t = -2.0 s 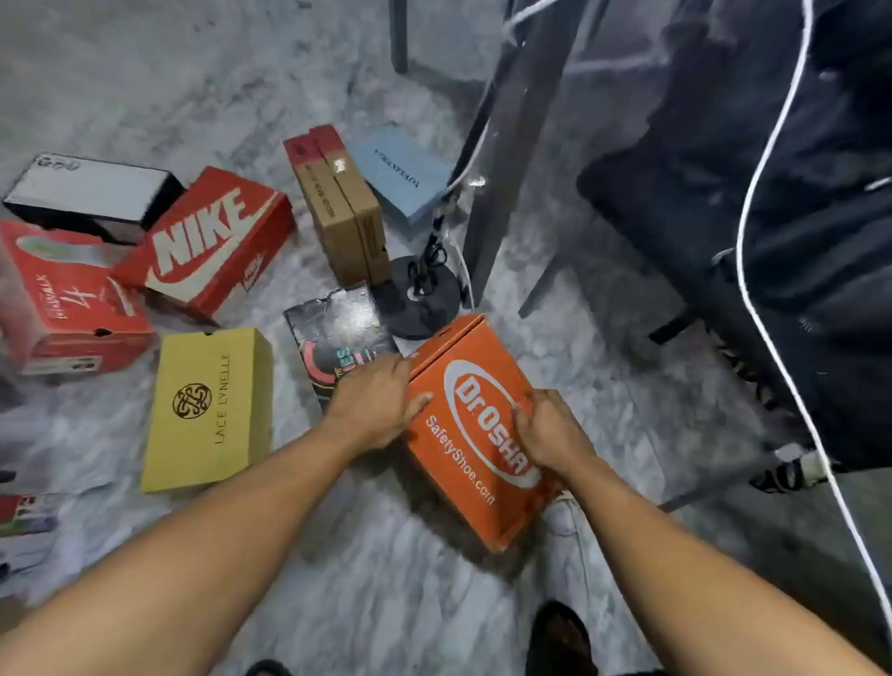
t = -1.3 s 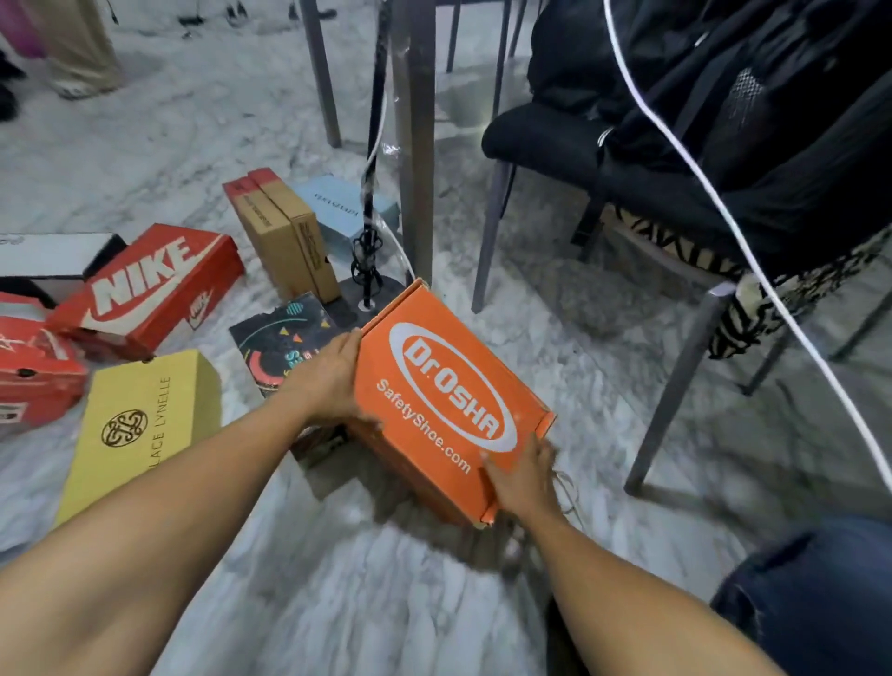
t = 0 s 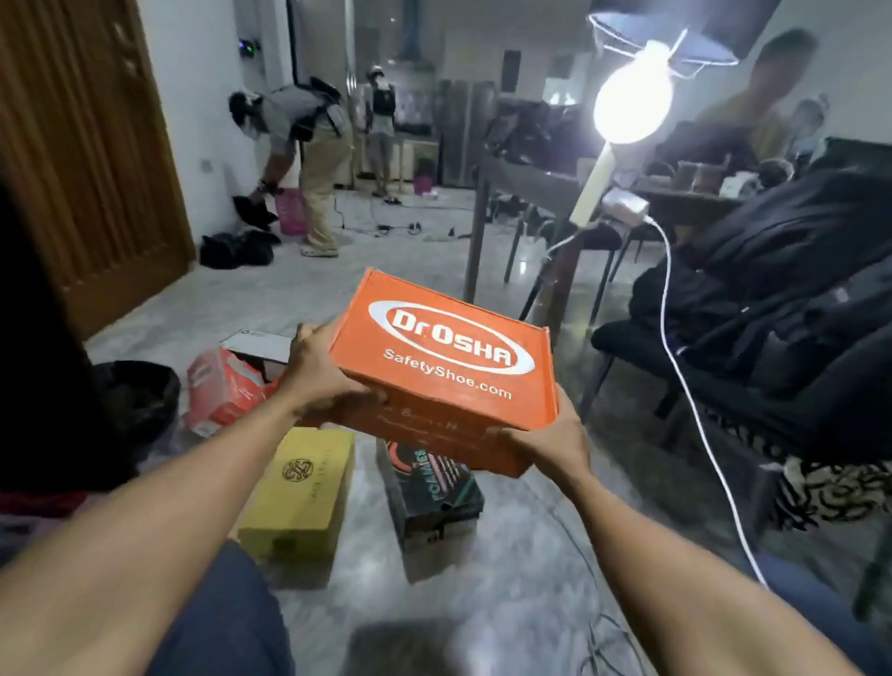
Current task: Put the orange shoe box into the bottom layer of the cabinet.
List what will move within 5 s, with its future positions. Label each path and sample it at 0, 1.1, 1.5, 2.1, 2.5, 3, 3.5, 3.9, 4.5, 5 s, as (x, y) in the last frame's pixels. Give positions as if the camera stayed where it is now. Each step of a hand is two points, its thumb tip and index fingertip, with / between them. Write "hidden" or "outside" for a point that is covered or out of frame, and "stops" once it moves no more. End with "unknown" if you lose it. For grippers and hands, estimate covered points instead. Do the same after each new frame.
orange Dr. Osha shoe box: (443, 371) outside outside outside outside outside outside outside outside outside
left hand: (391, 406)/(352, 318) outside outside outside outside outside outside outside outside (9, 465)/outside
right hand: (488, 426)/(534, 377) (7, 469)/(61, 393) outside outside outside outside outside outside outside (182, 379)/(198, 344)

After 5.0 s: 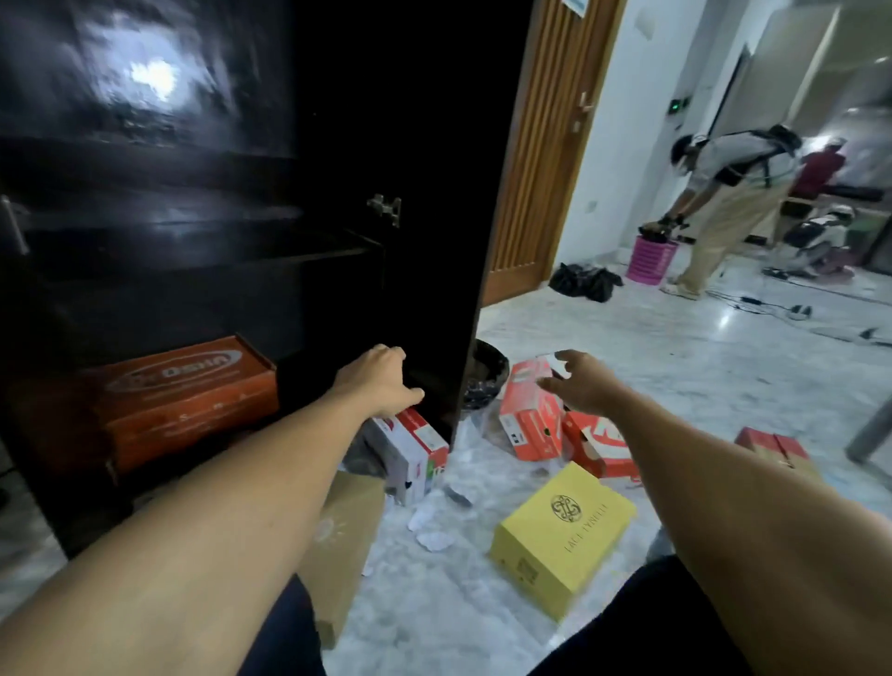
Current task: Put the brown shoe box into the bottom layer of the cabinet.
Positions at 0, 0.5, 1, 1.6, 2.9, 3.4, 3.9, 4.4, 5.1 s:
brown and red Skechers shoe box: (775, 449) (775, 449) (775, 449) (775, 449) (793, 489) (784, 486) (777, 483) (747, 459) (592, 480)
left hand: (425, 387)/(402, 349) (600, 451)/(584, 419) (727, 527)/(706, 481) (775, 507)/(758, 482) (763, 489)/(781, 476) (749, 452)/(707, 402) (759, 456)/(717, 398) (719, 425)/(681, 406) (531, 501)/(506, 424)
right hand: (539, 380)/(559, 355) (748, 452)/(774, 443) (874, 530)/outside (813, 519)/(836, 523) (810, 497)/(863, 512) (838, 537)/(875, 526) (842, 542)/(871, 521) (791, 483)/(829, 485) (627, 520)/(636, 480)

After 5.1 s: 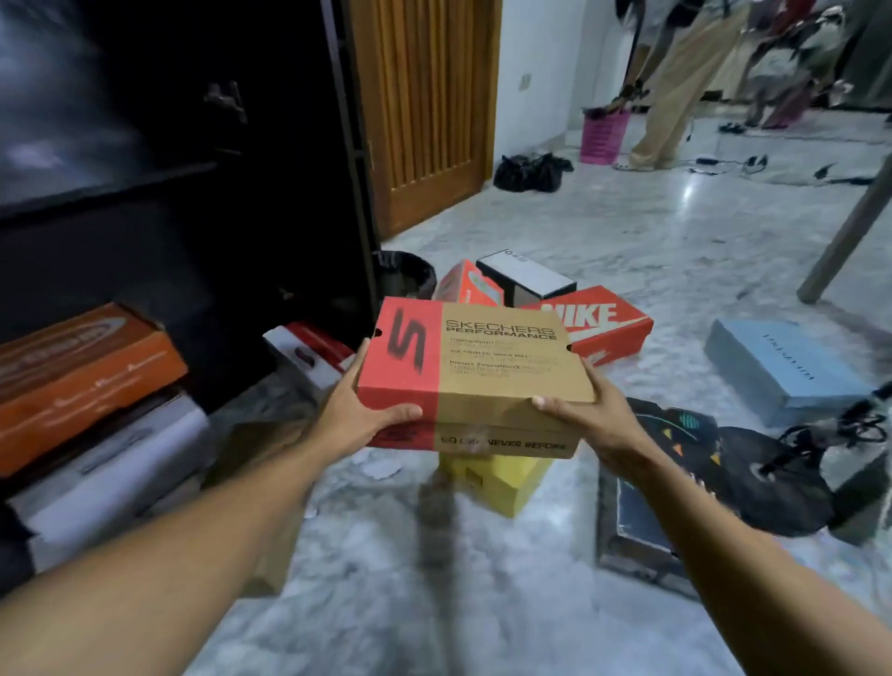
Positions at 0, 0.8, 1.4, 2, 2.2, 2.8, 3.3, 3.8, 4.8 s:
brown and red Skechers shoe box: (474, 374) (356, 515) (161, 339) (56, 335) (48, 343) (19, 333) (12, 329) (40, 333) (40, 333)
left hand: (425, 411)/(389, 332) (320, 614)/(249, 526) (123, 411)/(27, 371) (44, 372)/outside (31, 378)/outside outside (15, 376)/outside (61, 367)/outside (428, 308)/(396, 291)
right hand: (535, 409)/(548, 363) (432, 583)/(444, 485) (264, 366)/(255, 299) (139, 328)/(165, 300) (116, 333)/(155, 309) (84, 344)/(116, 292) (87, 345)/(111, 288) (151, 349)/(169, 306) (621, 320)/(670, 250)

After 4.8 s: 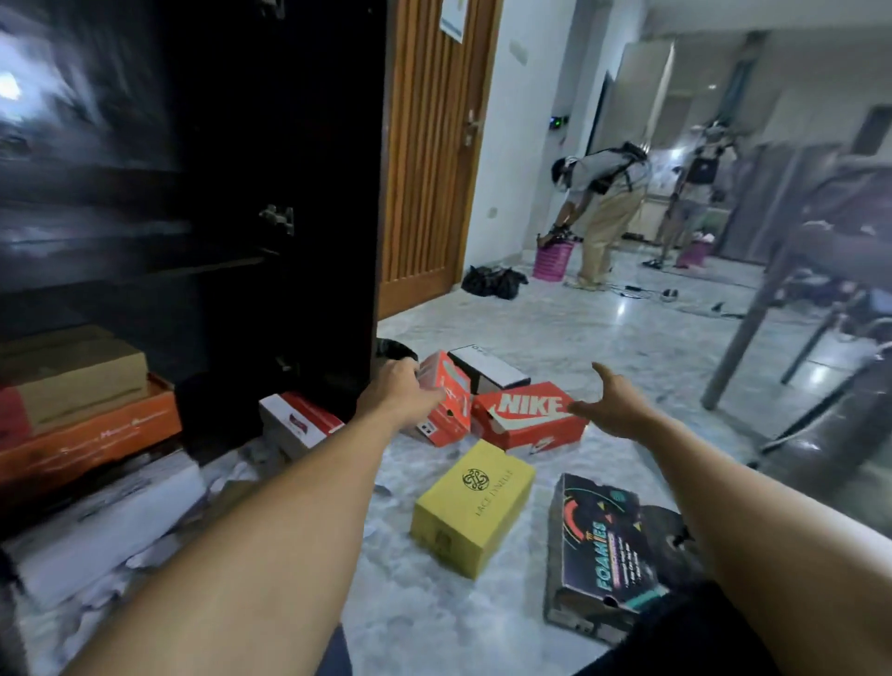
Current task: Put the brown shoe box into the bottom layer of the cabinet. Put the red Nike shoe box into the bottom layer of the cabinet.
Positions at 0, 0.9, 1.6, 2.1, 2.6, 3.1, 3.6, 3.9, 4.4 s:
red Nike shoe box: (530, 418) (530, 418) (530, 418) (534, 416) (555, 428) (561, 419) (556, 342) (515, 310) (256, 281)
left hand: (447, 387)/(421, 373) (538, 413)/(522, 404) (533, 435)/(515, 426) (527, 431)/(497, 417) (518, 436)/(512, 418) (527, 431)/(518, 405) (525, 355)/(502, 321) (475, 319)/(447, 274) (174, 301)/(103, 246)
right hand: (566, 404)/(595, 362) (687, 444)/(721, 414) (596, 418)/(616, 400) (572, 430)/(586, 421) (576, 439)/(602, 433) (591, 447)/(603, 429) (597, 367)/(611, 344) (566, 340)/(584, 308) (347, 300)/(384, 260)

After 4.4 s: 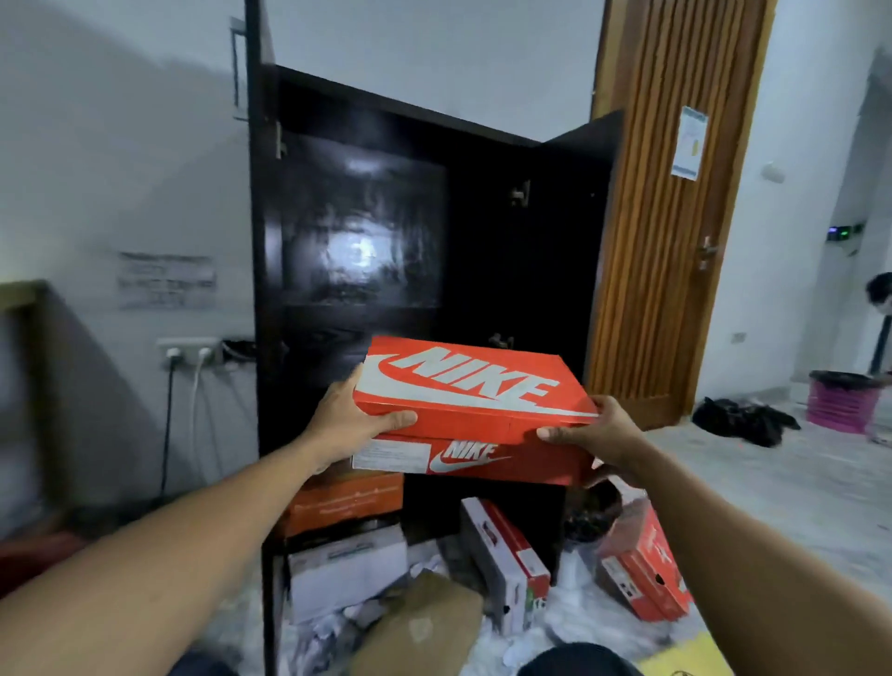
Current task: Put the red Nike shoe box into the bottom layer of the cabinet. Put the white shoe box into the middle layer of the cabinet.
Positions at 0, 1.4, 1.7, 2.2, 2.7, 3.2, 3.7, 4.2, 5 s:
red Nike shoe box: (471, 407) (359, 421) (348, 418) (343, 414) stops
white and red Skechers shoe box: (505, 562) (505, 562) (505, 562) (505, 562) (505, 562) (505, 562) (505, 562) (505, 562) (502, 537)
left hand: (420, 416)/(391, 374) (330, 438)/(298, 433) (330, 435)/(295, 415) (331, 428)/(299, 410) (346, 436)/(315, 419) (385, 470)/(359, 449) (419, 466)/(400, 459) (410, 515)/(390, 502) (476, 542)/(483, 519)
right hand: (536, 434)/(578, 398) (392, 422)/(417, 414) (383, 424)/(406, 409) (382, 431)/(395, 404) (379, 436)/(395, 408) (437, 449)/(446, 422) (496, 474)/(508, 436) (489, 517)/(500, 492) (504, 581)/(536, 562)

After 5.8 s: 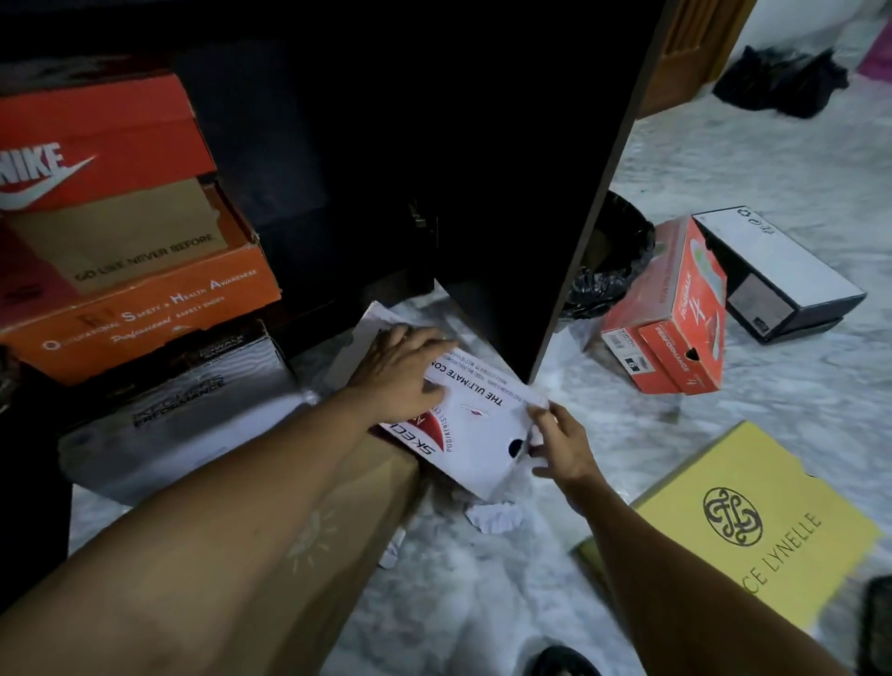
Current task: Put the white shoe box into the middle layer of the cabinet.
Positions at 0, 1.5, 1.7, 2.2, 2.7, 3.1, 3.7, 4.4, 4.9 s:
white and red Skechers shoe box: (446, 401) (260, 93) outside outside outside outside outside outside outside
left hand: (445, 384)/(454, 334) (186, 163)/(83, 22) outside outside outside outside outside (204, 96)/outside (272, 623)/(144, 614)
right hand: (526, 407)/(525, 409) (397, 214)/(487, 102) outside outside outside outside outside (354, 91)/(399, 41) (368, 509)/(399, 429)

